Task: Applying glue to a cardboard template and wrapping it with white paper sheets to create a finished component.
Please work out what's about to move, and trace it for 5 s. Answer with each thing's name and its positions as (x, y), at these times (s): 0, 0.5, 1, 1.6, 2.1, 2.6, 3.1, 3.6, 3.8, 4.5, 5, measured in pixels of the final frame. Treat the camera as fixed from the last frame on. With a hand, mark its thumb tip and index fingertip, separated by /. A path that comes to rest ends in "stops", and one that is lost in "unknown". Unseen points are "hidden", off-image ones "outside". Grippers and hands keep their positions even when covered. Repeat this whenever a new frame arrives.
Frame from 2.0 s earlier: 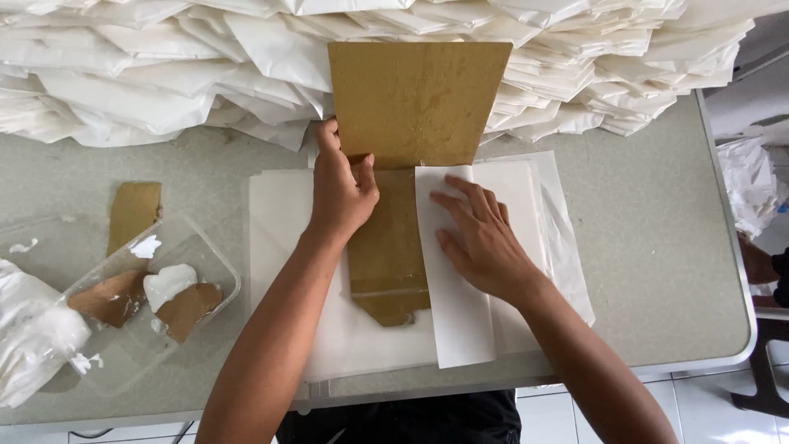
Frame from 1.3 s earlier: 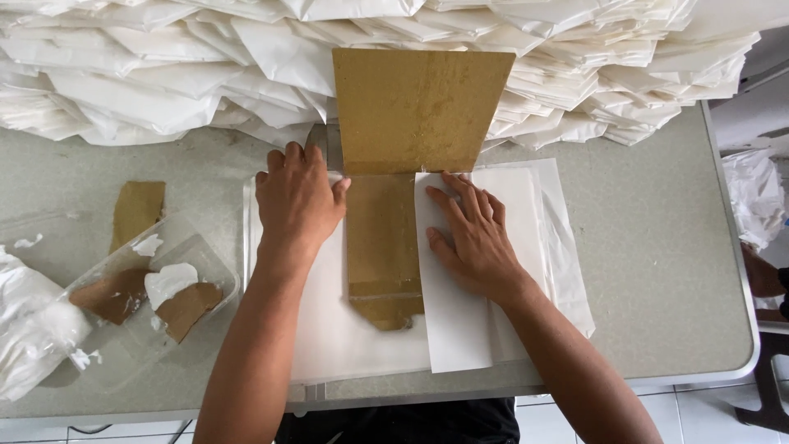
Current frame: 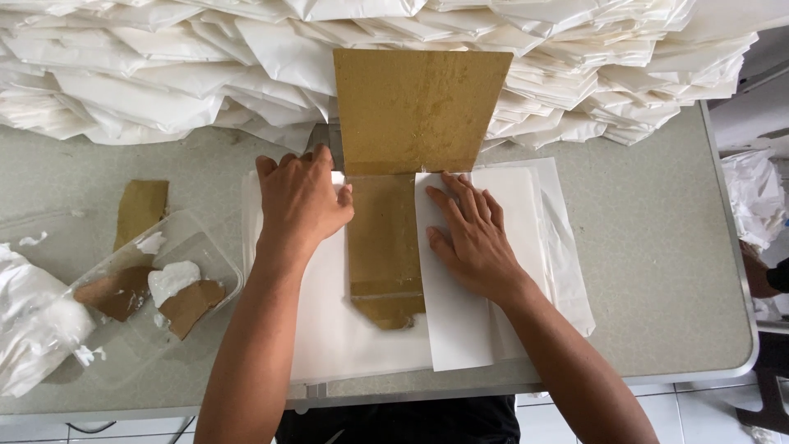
left hand: (343, 195)/(326, 180) (370, 172)/(344, 182) (400, 194)/(403, 182) (379, 193)/(360, 126) (392, 190)/(380, 125) (412, 211)/(409, 202) (408, 214)/(404, 204) stops
right hand: (434, 233)/(428, 193) (433, 233)/(426, 195) (428, 237)/(417, 200) (440, 234)/(432, 195) (438, 237)/(429, 198) (465, 211)/(462, 189) (473, 185)/(480, 188) (478, 226)/(481, 234) (483, 263)/(485, 271) (474, 201)/(480, 208) (481, 268)/(485, 276)

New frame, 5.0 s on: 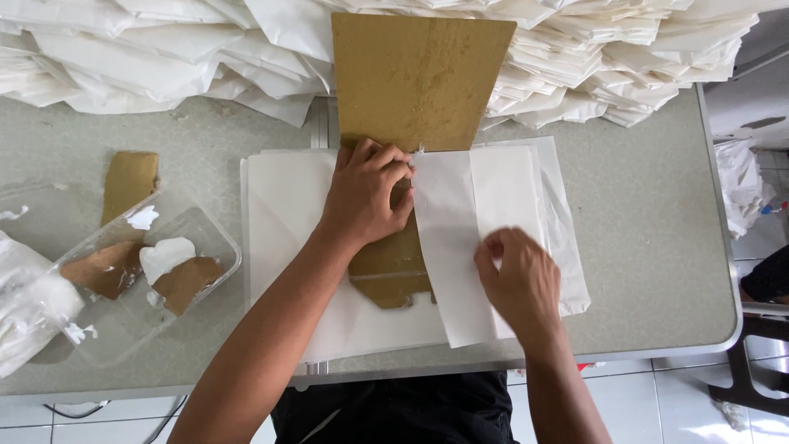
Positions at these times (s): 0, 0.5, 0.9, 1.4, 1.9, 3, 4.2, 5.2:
small brown cardboard glue spreader: (186, 282) (186, 282) (186, 282) (186, 282) (186, 282) (186, 282) (186, 282) (214, 236)
left hand: (408, 195)/(406, 181) (409, 190)/(404, 182) (411, 191)/(405, 181) (410, 190)/(405, 182) (357, 160)/(353, 160) (463, 254)/(474, 232) (434, 210)/(433, 202) (441, 207)/(440, 195)
right hand: (483, 246)/(486, 254) (477, 194)/(481, 200) (490, 271)/(490, 276) (472, 157)/(478, 156) (469, 152)/(461, 147) (464, 150)/(461, 146) (256, 268)/(242, 263) (238, 238)/(227, 235)

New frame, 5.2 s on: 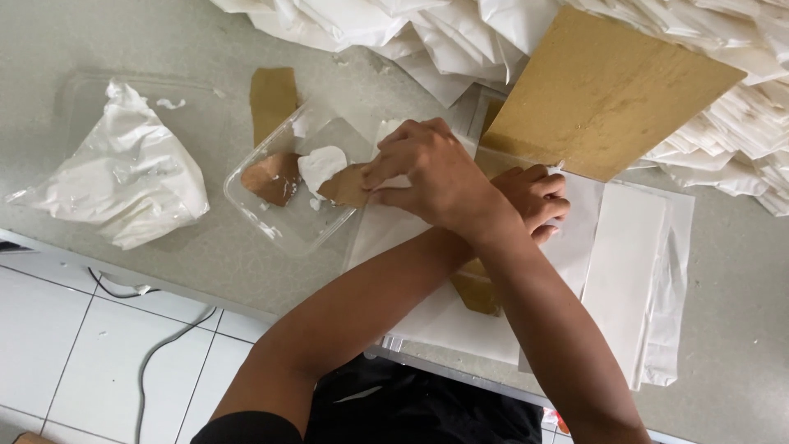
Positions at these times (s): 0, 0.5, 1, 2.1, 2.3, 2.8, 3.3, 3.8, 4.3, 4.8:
small brown cardboard glue spreader: (348, 185) (334, 174) (419, 135) (600, 184) (601, 186) (570, 186) (553, 186) (556, 192) (557, 182) (561, 192)
left hand: (548, 230)/(552, 218) (548, 231)/(552, 219) (550, 228)/(555, 210) (541, 152)/(525, 138) (508, 163)/(505, 111) (498, 170)/(498, 140) (498, 172)/(501, 138) (499, 170)/(503, 137) stops
right hand: (372, 195)/(366, 190) (354, 160)/(350, 157) (430, 143)/(427, 130) (598, 190)/(619, 183) (595, 192)/(625, 188) (583, 189)/(573, 184) (571, 188)/(566, 190) stops

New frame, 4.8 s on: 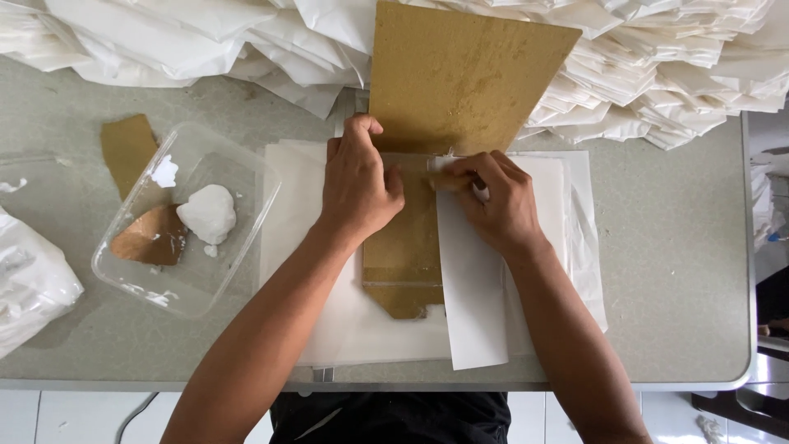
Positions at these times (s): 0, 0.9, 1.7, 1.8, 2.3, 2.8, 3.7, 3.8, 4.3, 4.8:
small brown cardboard glue spreader: (449, 181) (438, 195) (448, 182) (448, 194) (448, 184) (450, 205) (446, 205) (444, 238) (481, 203) (449, 219)
right hand: (459, 174)/(452, 173) (452, 180)/(440, 193) (453, 179)/(441, 178) (446, 189)/(442, 191) (461, 196)/(446, 191) (454, 211)/(451, 220) (457, 218)/(436, 213) (452, 230)/(434, 230) (474, 216)/(468, 204) (451, 211)/(444, 214)

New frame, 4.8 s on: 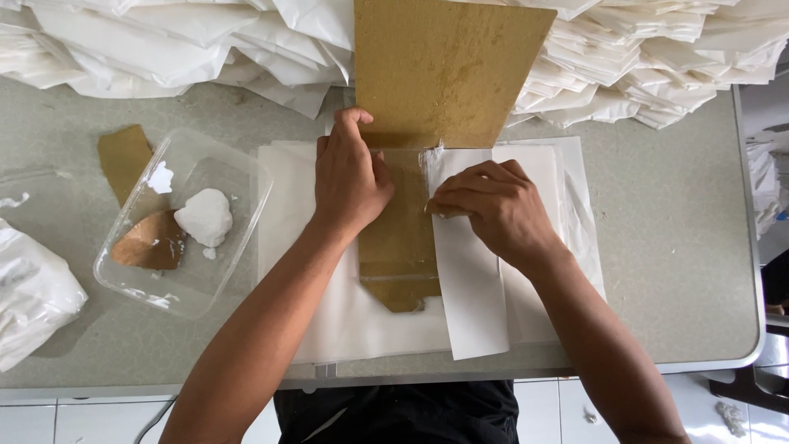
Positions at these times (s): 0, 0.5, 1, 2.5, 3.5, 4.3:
small brown cardboard glue spreader: (441, 208) (434, 202) (460, 204) (420, 224) (438, 232) (437, 250)
right hand: (444, 200)/(437, 203) (447, 198)/(436, 202) (451, 210)/(451, 207) (446, 212)/(423, 219) (448, 212)/(442, 223) (440, 237)/(441, 244)

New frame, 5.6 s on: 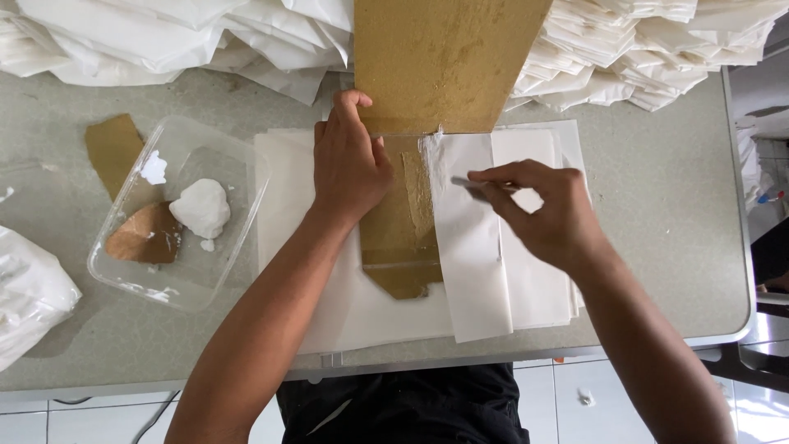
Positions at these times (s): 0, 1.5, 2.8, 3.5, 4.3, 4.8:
small brown cardboard glue spreader: (476, 186) (173, 205) (453, 194) (451, 220) (446, 209) (446, 202)
left hand: (376, 144)/(368, 106) (393, 166)/(380, 127) (376, 146)/(369, 104) (372, 139)/(356, 95) stops
right hand: (483, 192)/(468, 183) (207, 186)/(185, 197) (471, 195)/(452, 192) (462, 193)/(444, 218) (443, 204)/(435, 201) (461, 203)/(445, 196)

